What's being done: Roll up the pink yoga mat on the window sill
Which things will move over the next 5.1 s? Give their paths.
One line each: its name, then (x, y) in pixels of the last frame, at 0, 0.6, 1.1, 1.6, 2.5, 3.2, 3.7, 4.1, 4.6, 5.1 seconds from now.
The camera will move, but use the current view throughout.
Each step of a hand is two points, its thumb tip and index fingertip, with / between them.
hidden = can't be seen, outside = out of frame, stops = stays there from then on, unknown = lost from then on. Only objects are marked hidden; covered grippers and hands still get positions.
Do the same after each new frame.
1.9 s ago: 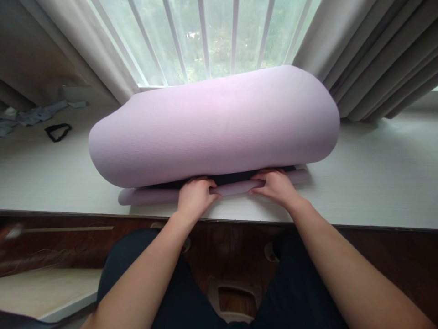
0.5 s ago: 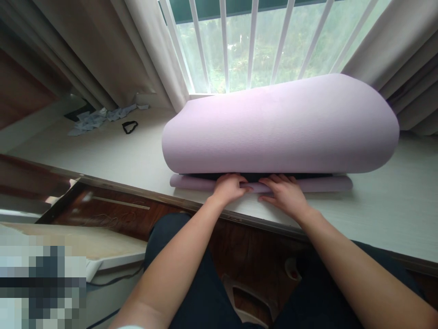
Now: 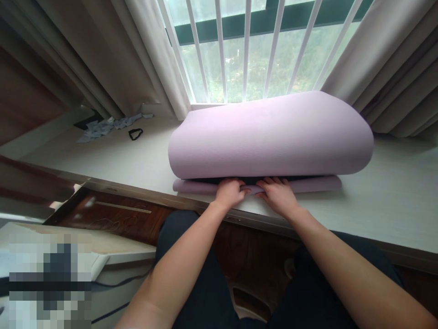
pink yoga mat: (267, 144) (266, 146) (262, 146) (259, 145) (256, 148) (256, 148) (258, 148) stops
left hand: (250, 190)/(246, 186) (249, 193)/(244, 189) (207, 199)/(203, 187) (200, 197)/(201, 191) (201, 202)/(202, 192) (204, 201)/(200, 198) (207, 197)/(208, 190) (221, 199)/(216, 187) (225, 190)/(215, 189) (242, 195)/(237, 186)
right hand: (258, 193)/(257, 186) (246, 195)/(248, 190) (245, 197)/(246, 189) (244, 197)/(246, 190) (244, 197)/(244, 189) (244, 196)/(244, 189) (244, 196)/(245, 190) stops

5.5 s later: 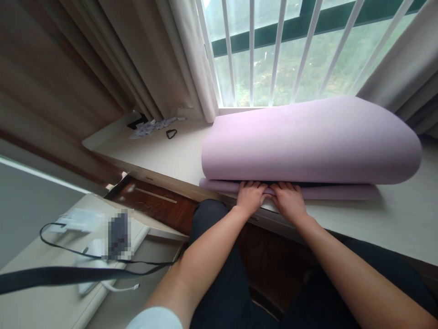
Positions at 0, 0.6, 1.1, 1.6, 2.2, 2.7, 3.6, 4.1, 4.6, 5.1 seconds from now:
pink yoga mat: (298, 149) (290, 148) (280, 151) (277, 151) (277, 150) (279, 150) (281, 147) (296, 144) (295, 145) (295, 141)
left hand: (270, 196)/(266, 188) (269, 192)/(264, 184) (265, 189)/(262, 186) (264, 188)/(261, 186) (264, 186)/(260, 186) (260, 182)/(260, 186) (221, 155)/(217, 159) (230, 145)/(225, 146) (245, 154)/(237, 158) (264, 187)/(265, 179)
right hand: (270, 194)/(272, 189) (268, 193)/(270, 187) (265, 192)/(267, 186) (264, 193)/(267, 187) (263, 192)/(267, 187) (263, 194)/(266, 187) (261, 194)/(265, 188) (264, 187)/(267, 183) (264, 186)/(267, 182) (267, 185)/(271, 183)

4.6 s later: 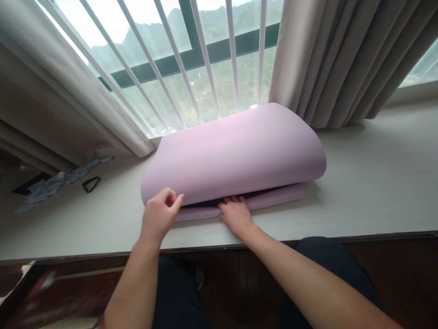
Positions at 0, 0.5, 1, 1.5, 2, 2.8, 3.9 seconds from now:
left hand: (181, 195)/(173, 203) (218, 219)/(218, 207) (229, 222)/(222, 208) (232, 219)/(224, 208) (234, 218)/(224, 210) (235, 214)/(223, 208) (227, 213)/(225, 208)
right hand: (218, 217)/(221, 210) (221, 215)/(224, 211) (224, 217)/(228, 212) (227, 215)/(229, 210) (228, 215)/(228, 210) (226, 213)/(227, 210) (228, 209)/(230, 210)

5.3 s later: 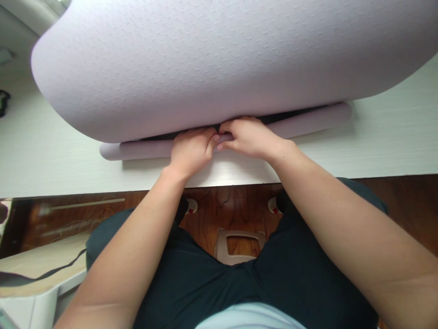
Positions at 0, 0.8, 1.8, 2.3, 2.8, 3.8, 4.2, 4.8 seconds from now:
pink yoga mat: (229, 64) (223, 64) (220, 69) (227, 69) (227, 73) stops
left hand: (217, 137)/(215, 140) (221, 141)/(217, 144) (222, 135)/(219, 142) (219, 135)/(218, 137) (223, 154)/(216, 138) (220, 131)/(218, 135) (218, 128)/(215, 136) (219, 126)/(214, 135)
right hand: (217, 145)/(220, 140) (221, 149)/(225, 145) (221, 150)/(223, 140) (219, 147)/(223, 139) (220, 148)/(223, 139) (220, 127)/(225, 135) (224, 127)/(226, 134) (225, 126)/(226, 129)

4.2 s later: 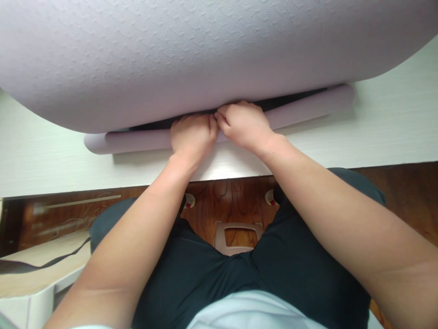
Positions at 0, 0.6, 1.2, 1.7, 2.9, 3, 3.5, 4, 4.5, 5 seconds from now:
pink yoga mat: (219, 57) (219, 57) (223, 53) (223, 56) (216, 56) (217, 56) (216, 53) (219, 59) (209, 58) (208, 54)
left hand: (211, 117)/(209, 127) (213, 115)/(209, 126) (215, 117)/(209, 131) (213, 119)/(208, 130) (214, 119)/(215, 122) (214, 120)/(215, 118) (215, 119)/(213, 88) (212, 120)/(215, 115) (213, 120)/(216, 117) (214, 120)/(216, 83)

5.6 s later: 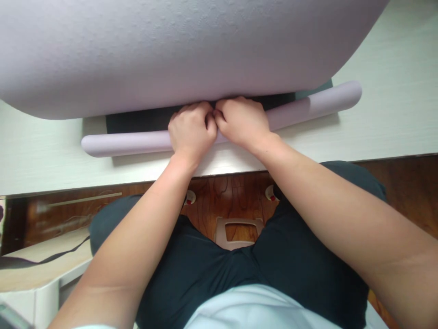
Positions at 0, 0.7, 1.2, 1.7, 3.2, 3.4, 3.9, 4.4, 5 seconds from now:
pink yoga mat: (200, 57) (195, 56) (188, 49) (194, 59) (190, 59) (191, 62) (185, 57) (190, 59) (188, 61)
left hand: (211, 114)/(214, 113) (209, 117)/(213, 117) (216, 115)/(219, 79) (210, 116)/(214, 114) (212, 115)/(216, 110) (212, 115)/(214, 115) (214, 116)/(215, 92) (216, 116)/(215, 87) (206, 119)/(205, 105)

